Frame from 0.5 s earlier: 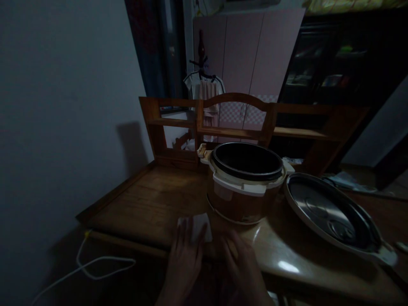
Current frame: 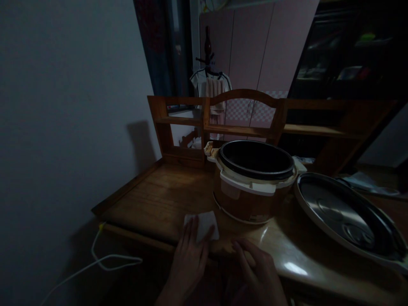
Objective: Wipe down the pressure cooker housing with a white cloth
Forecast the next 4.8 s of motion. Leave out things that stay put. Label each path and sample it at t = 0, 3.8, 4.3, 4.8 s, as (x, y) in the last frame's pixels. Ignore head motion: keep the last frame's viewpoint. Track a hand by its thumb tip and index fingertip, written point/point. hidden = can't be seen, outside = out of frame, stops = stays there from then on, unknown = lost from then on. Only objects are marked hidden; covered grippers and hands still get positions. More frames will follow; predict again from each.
white cloth: (202, 226) hidden (361, 246) (307, 242)
right hand: (237, 258)/(233, 244) (267, 241)/(257, 233) (358, 278)/(354, 258) (310, 267)/(300, 250)

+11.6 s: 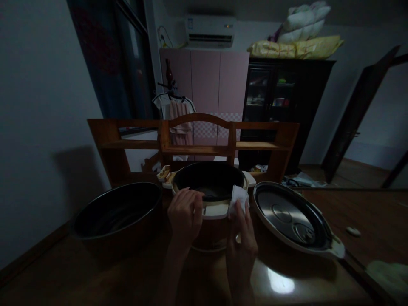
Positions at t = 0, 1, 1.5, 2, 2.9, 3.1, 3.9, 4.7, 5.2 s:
white cloth: (238, 201) hidden hidden hidden (243, 211) (241, 210) (237, 222) (244, 213) (247, 198)

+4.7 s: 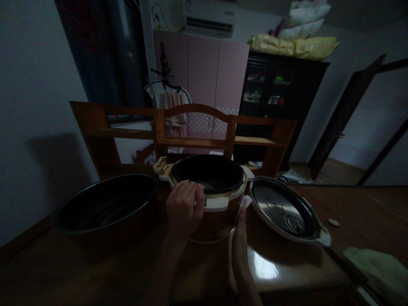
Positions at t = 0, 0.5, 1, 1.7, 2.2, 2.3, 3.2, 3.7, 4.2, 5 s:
white cloth: (244, 206) (249, 190) (241, 215) (225, 216) (210, 226) (211, 223) (219, 223) (232, 215) (217, 217) (212, 218)
right hand: (243, 212)/(247, 199) (247, 201)/(251, 187) (239, 221)/(242, 208) (205, 232)/(223, 214) (186, 249)/(193, 223) (188, 248)/(193, 221) (206, 246)/(215, 222) (218, 228)/(235, 208) (194, 239)/(207, 215) (190, 242)/(194, 217)

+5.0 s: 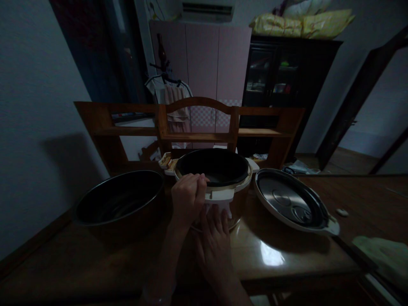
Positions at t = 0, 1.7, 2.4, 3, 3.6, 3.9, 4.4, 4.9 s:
white cloth: (218, 210) (254, 189) (253, 181) (254, 183) (257, 188) (260, 190) (268, 190) (267, 193)
right hand: (198, 232)/(200, 209) (259, 189)/(252, 181) (255, 188)/(258, 177) (247, 193)/(265, 180) (257, 188)/(266, 181) (259, 188)/(257, 183) (271, 191)/(270, 187) (264, 188)/(264, 187)

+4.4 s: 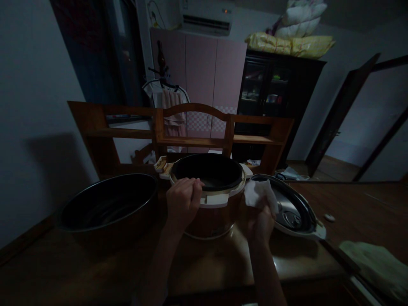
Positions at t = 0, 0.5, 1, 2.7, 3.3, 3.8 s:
white cloth: (260, 196) (260, 198) (269, 199) hidden (255, 198) (255, 195)

